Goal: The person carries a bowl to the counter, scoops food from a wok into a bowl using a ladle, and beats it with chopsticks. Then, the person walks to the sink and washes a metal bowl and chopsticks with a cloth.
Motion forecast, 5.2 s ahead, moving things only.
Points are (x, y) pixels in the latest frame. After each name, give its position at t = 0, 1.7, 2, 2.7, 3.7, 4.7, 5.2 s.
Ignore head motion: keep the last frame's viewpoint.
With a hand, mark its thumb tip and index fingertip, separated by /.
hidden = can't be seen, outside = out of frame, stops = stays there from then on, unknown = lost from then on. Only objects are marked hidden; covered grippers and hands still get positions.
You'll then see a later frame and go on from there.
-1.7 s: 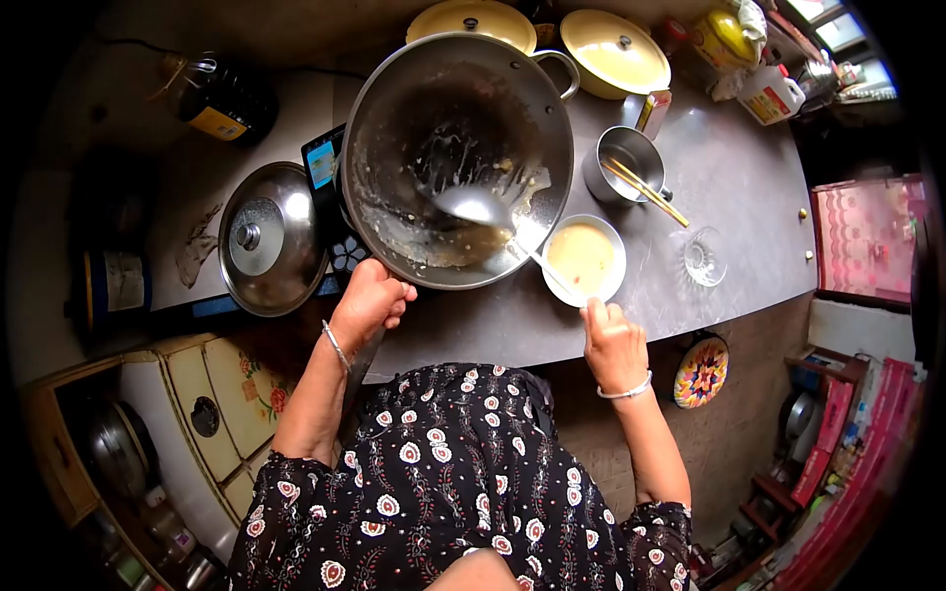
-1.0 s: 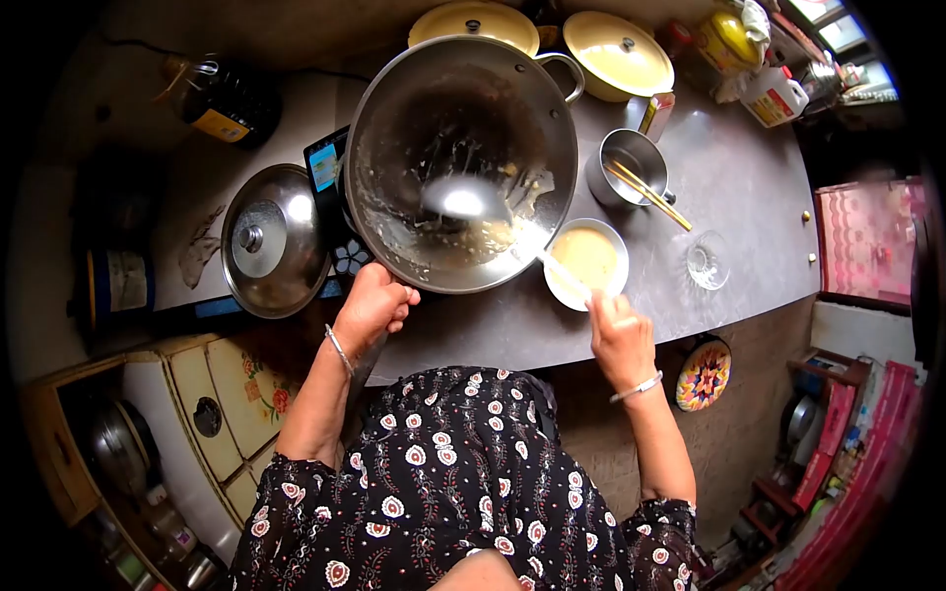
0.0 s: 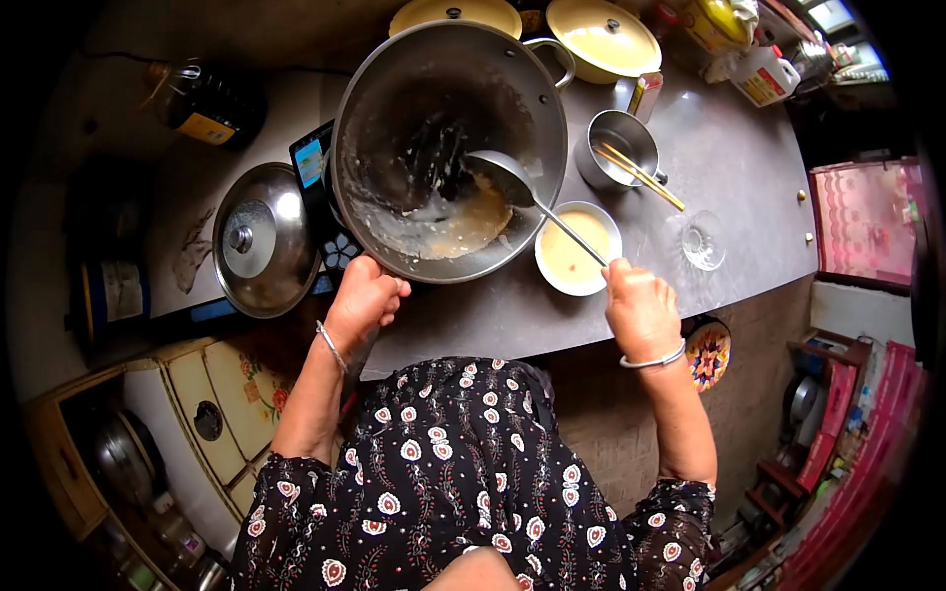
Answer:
long-handled metal ladle: (529, 198) (618, 266) (619, 275) (624, 286) (554, 174) (490, 246) (541, 235)
right hand: (611, 274)/(620, 281) (633, 381)/(635, 376) (628, 389)/(634, 384) (621, 393)/(626, 387) (623, 262)/(632, 277) (570, 321)/(581, 335) (591, 354)/(583, 361)

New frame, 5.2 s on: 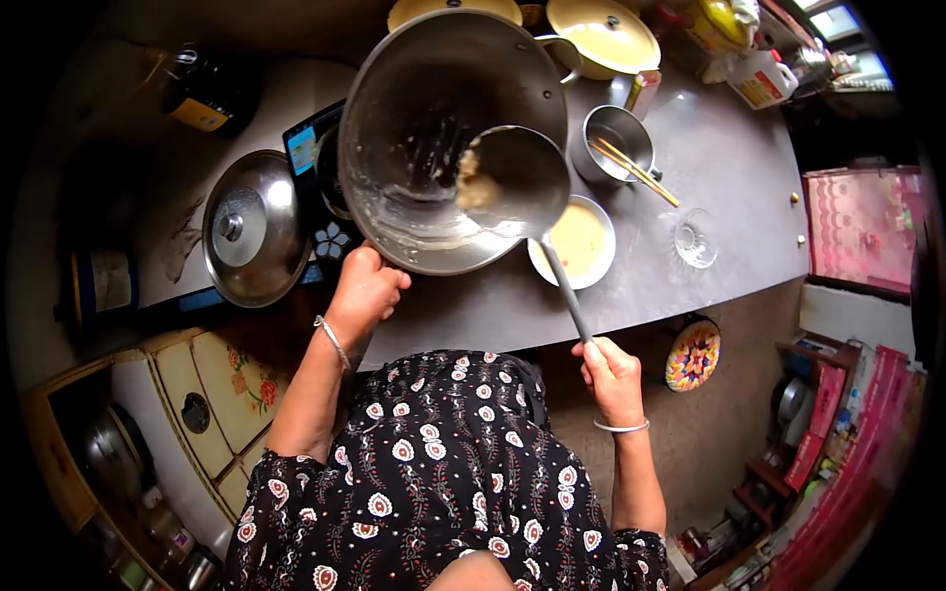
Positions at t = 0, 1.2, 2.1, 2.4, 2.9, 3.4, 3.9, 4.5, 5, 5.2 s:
long-handled metal ladle: (537, 226) (619, 279) (603, 223) (549, 166) (535, 196) (556, 160) (545, 166) (562, 160) (529, 209) (521, 208)
right hand: (586, 346)/(577, 354) (615, 385)/(618, 381) (614, 338)/(602, 346) (590, 266)/(595, 274) (573, 293)/(577, 304) (602, 261)/(608, 271) (615, 268)/(620, 277) (626, 260)/(630, 270) (597, 291)/(606, 305) (593, 291)/(604, 307)

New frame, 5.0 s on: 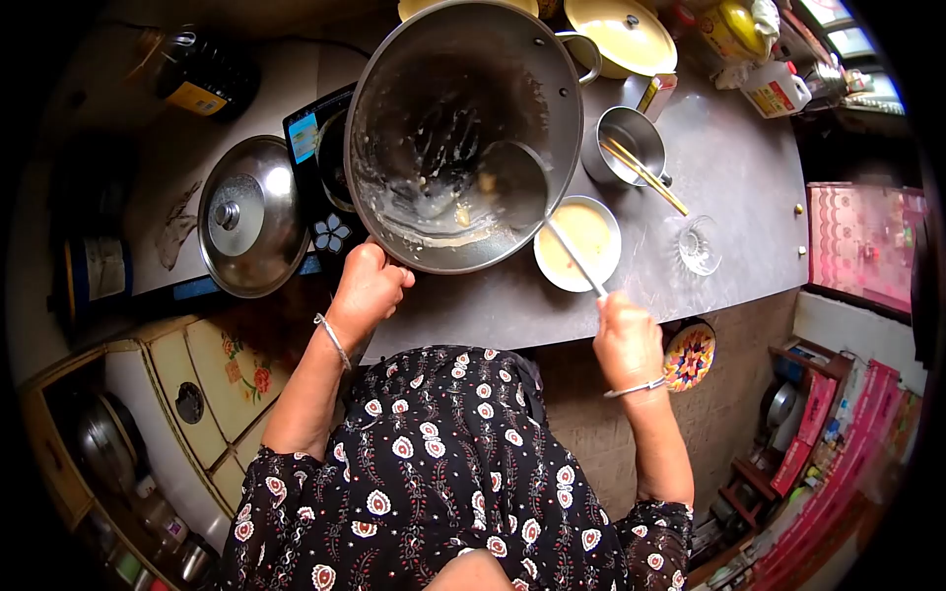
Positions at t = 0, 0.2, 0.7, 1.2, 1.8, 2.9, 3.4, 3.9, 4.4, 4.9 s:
large metal wok: (463, 137) (464, 137) (462, 140) (460, 139) (467, 137) (475, 140) (481, 145) (461, 135) (461, 135) (453, 134)
long-handled metal ladle: (540, 213) (532, 211) (540, 215) (551, 201) (525, 218) (633, 278) (633, 288) (621, 285) (621, 286) (557, 212)
right hand: (605, 301)/(613, 316) (601, 302)/(611, 318) (607, 314)/(618, 331) (597, 300)/(604, 315) (586, 309)/(596, 325) (625, 386)/(632, 382) (623, 392)/(630, 388) (617, 384)/(623, 381) (613, 384)/(619, 383) (587, 324)/(581, 331)

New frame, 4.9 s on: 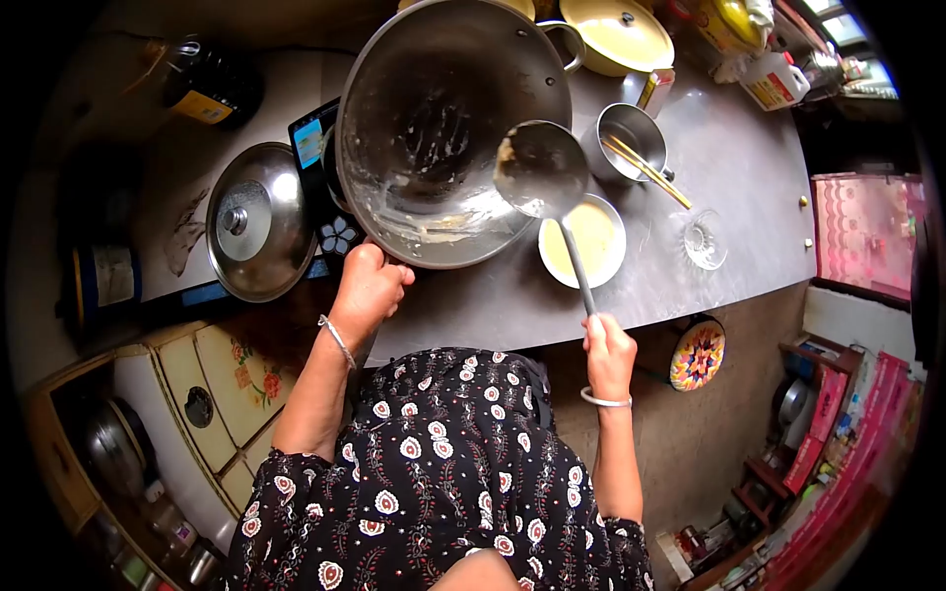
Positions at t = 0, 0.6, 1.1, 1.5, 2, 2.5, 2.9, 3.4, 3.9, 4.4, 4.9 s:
large metal wok: (452, 133) (457, 133) (462, 133) (466, 134) (472, 134) (463, 133) (452, 131) (450, 131) (451, 131) (442, 131) (425, 133)
long-handled metal ladle: (559, 208) (464, 209) (526, 208) (520, 223) (465, 206) (536, 182) (472, 168) (453, 164) (465, 153) (478, 177) (495, 176)
left hand: (402, 272)/(410, 265) (404, 276)/(411, 268) (402, 277)/(410, 266) (405, 275)/(410, 261) (408, 274)/(412, 260) (405, 276)/(411, 264) (404, 271)/(411, 268) (403, 272)/(408, 269) (403, 273)/(408, 269) (397, 266)/(404, 259) (377, 256)/(382, 248)
right hand: (593, 319)/(587, 327) (533, 306)/(540, 325) (594, 293)/(595, 312) (601, 288)/(614, 301) (558, 294)/(559, 319) (580, 272)/(586, 288) (533, 270)/(540, 287) (521, 252)/(531, 268) (525, 256)/(535, 270) (530, 270)/(541, 284) (531, 293)/(522, 312)

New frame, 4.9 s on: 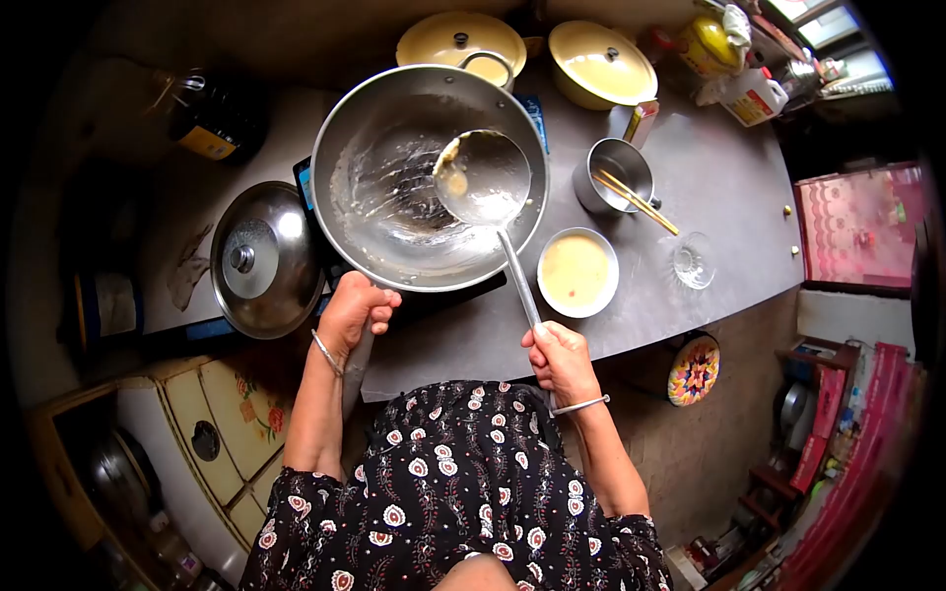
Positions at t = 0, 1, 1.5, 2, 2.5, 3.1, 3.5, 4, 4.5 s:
long-handled metal ladle: (498, 220) (513, 174) (594, 213) (588, 280) (592, 297) (603, 311) stops
pair of wooden chopsticks: (637, 201) (637, 201) (637, 201) (636, 189) (657, 250) (640, 258) (643, 264) (633, 262) (638, 270)
left hand: (390, 297)/(395, 289) (567, 282)/(559, 261) (576, 288)/(580, 291) (573, 344)/(577, 333) (574, 344)/(581, 341) (585, 360)/(590, 355) unknown
right hand: (535, 326)/(528, 344) (540, 314)/(530, 321) (658, 234)/(651, 229) (649, 184)/(645, 182) (722, 234)/(700, 237) (684, 241)/(667, 249) (684, 247)/(666, 254) stops

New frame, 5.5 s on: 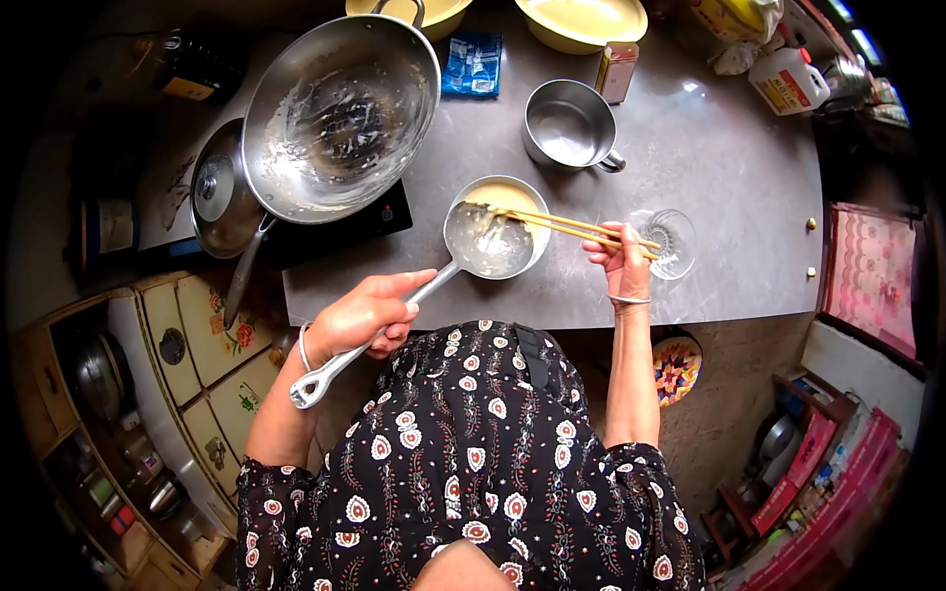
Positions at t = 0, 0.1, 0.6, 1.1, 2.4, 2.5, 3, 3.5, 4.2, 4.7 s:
long-handled metal ladle: (461, 262) (461, 261) (459, 265) (460, 265) (459, 275) (459, 275) (460, 276) (457, 271) (465, 268) (464, 289)
pair of wooden chopsticks: (578, 230) (577, 230) (581, 231) (562, 243) (580, 235) (574, 240) (566, 238) (569, 239) (578, 228) (554, 163)
right hand: (626, 225)/(603, 228) (629, 226)/(606, 229) (627, 229)/(604, 230) (618, 232)/(597, 234) (624, 234)/(603, 235) (620, 236)/(598, 237) (614, 238)/(591, 238) (624, 224)/(599, 231) (635, 201)/(610, 212) (583, 109)/(570, 134)

